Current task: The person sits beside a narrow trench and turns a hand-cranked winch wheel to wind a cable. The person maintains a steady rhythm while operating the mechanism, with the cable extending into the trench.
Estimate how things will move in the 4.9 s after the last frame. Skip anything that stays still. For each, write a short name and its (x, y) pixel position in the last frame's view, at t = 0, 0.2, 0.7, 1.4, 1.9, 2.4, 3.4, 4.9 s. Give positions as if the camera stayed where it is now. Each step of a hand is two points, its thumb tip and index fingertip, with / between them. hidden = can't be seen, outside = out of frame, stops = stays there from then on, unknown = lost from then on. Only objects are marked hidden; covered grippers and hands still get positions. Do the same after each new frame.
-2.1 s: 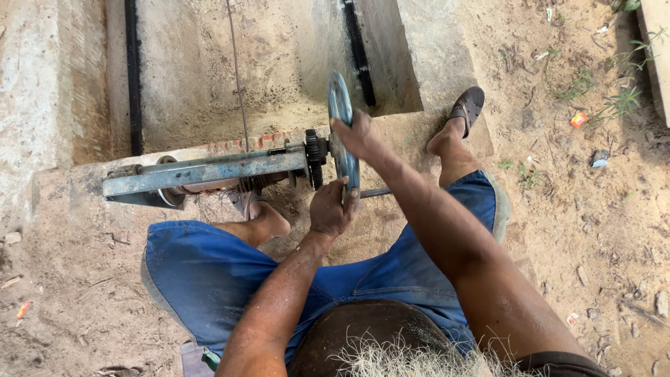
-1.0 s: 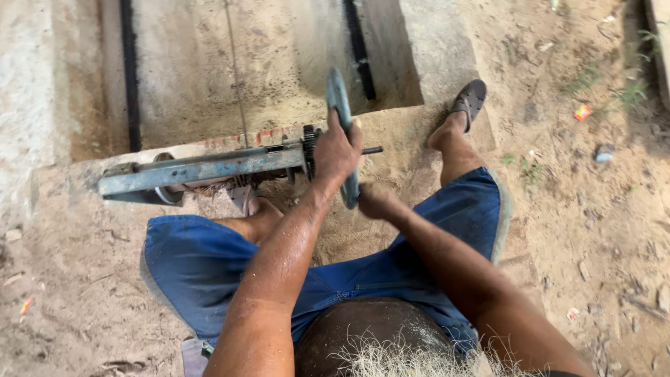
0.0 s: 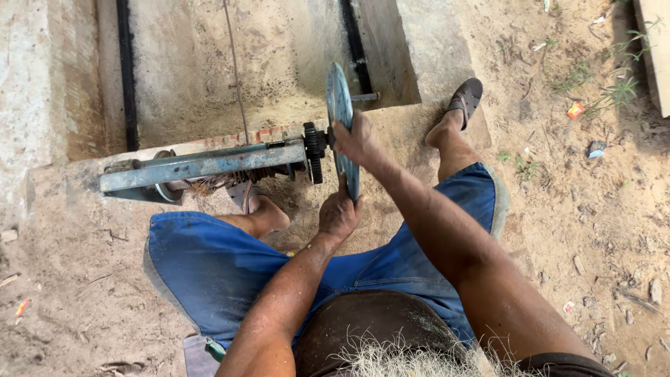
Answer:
left hand: (362, 198)/(340, 172) (350, 208)/(342, 196) (320, 113)/(320, 118) (349, 121)/(332, 117) (360, 168)/(339, 150) (363, 191)/(350, 174) (340, 92)/(327, 97) (359, 184)/(343, 166)
right hand: (339, 123)/(343, 127) (339, 142)/(345, 142) (333, 191)/(342, 190) (352, 206)/(349, 201) (353, 104)/(355, 108) (333, 120)/(353, 133) (333, 190)/(349, 172) (330, 127)/(339, 117)

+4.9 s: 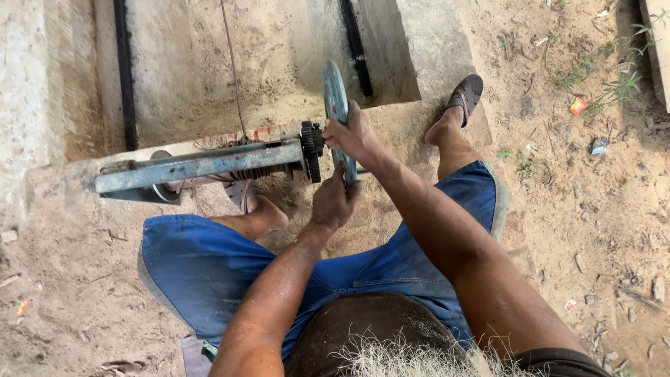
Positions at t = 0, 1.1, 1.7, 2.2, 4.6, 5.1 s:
blue metal winch handwheel: (339, 133) (340, 128) (337, 129) (339, 131) hidden (364, 169)
left hand: (358, 180)/(342, 162) (352, 115)/(340, 123) (357, 164)/(341, 150) (353, 183)/(343, 169) unknown
right hand: (328, 122)/(338, 112) (332, 193)/(332, 186) (345, 93)/(344, 98) (332, 114)/(341, 98) unknown

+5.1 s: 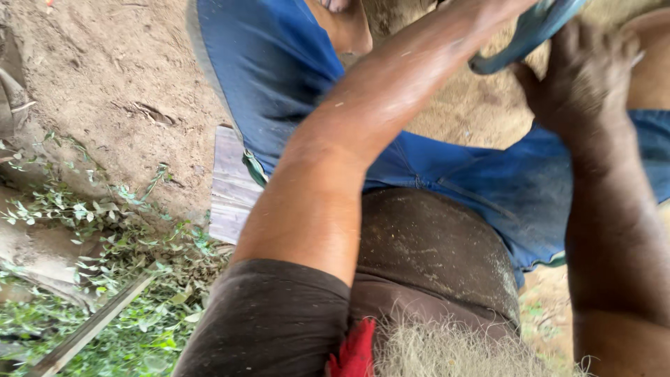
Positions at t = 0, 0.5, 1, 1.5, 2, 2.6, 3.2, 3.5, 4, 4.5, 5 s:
blue metal winch handwheel: (529, 29) outside outside outside outside outside outside outside outside outside outside
right hand: (520, 70)/(563, 25) (500, 55)/(499, 48) outside outside (515, 24)/outside (526, 36)/(519, 42) outside outside (497, 29)/(494, 46) (476, 87)/(485, 88) outside

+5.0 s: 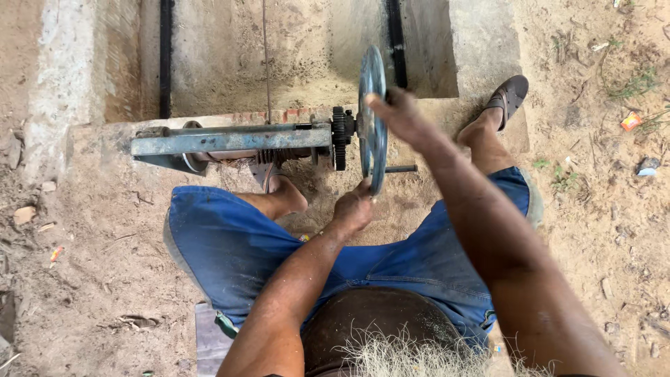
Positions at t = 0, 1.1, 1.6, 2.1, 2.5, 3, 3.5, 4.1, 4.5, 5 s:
left hand: (372, 195)/(370, 183) (384, 91)/(372, 100) (384, 126)/(369, 119) (389, 160)/(368, 138) (390, 178)/(376, 159) (385, 190)/(376, 171) (356, 160)/(356, 154) (385, 81)/(363, 82) (388, 115)/(369, 101) (390, 148)/(365, 122)
right hand: (371, 95)/(378, 99) (381, 186)/(383, 187) (377, 70)/(380, 81) (362, 83)/(379, 71) (368, 85)/(379, 74) (369, 100)/(382, 77) (368, 133)/(388, 106) (364, 168)/(381, 141) (411, 125)/(404, 123) (376, 109)/(386, 116)

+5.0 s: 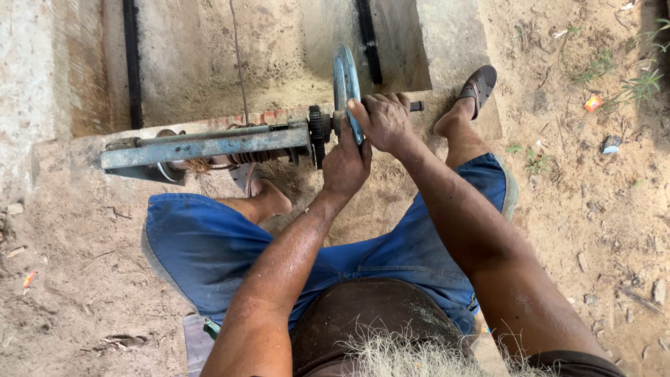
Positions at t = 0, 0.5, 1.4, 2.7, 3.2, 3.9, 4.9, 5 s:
left hand: (368, 140)/(342, 116) (337, 111)/(334, 105) (351, 63)/(336, 74) (362, 163)/(348, 150) (327, 101)/(329, 110) (359, 69)/(346, 81) (367, 178)/(355, 173) (366, 185)/(355, 180)
right hand: (352, 102)/(362, 108) (348, 149)/(364, 149) (342, 190)/(358, 171) (341, 84)/(344, 81) (346, 122)/(351, 116) (348, 186)/(349, 174) (373, 88)/(375, 53) (373, 83)/(373, 49)

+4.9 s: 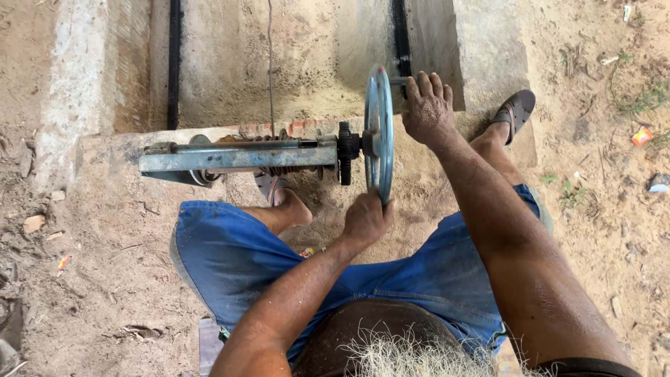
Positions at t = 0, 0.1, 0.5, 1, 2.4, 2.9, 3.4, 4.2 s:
blue metal winch handwheel: (378, 138) (379, 140) (378, 141) (379, 142) (391, 154) (385, 143) (387, 141) (374, 145)
left hand: (394, 201)/(381, 194) (392, 207)/(381, 201) (372, 219)/(367, 192) (370, 211)/(370, 200) (365, 120)/(359, 117) (363, 103)/(356, 94) (361, 105)/(357, 100) (303, 108)/(301, 97)
right hand: (408, 110)/(413, 76) (408, 105)/(412, 72) (409, 104)/(417, 91) (409, 154)/(418, 145) (380, 138)/(378, 131) (397, 83)/(407, 80) (374, 176)/(371, 171) (380, 139)/(384, 134)

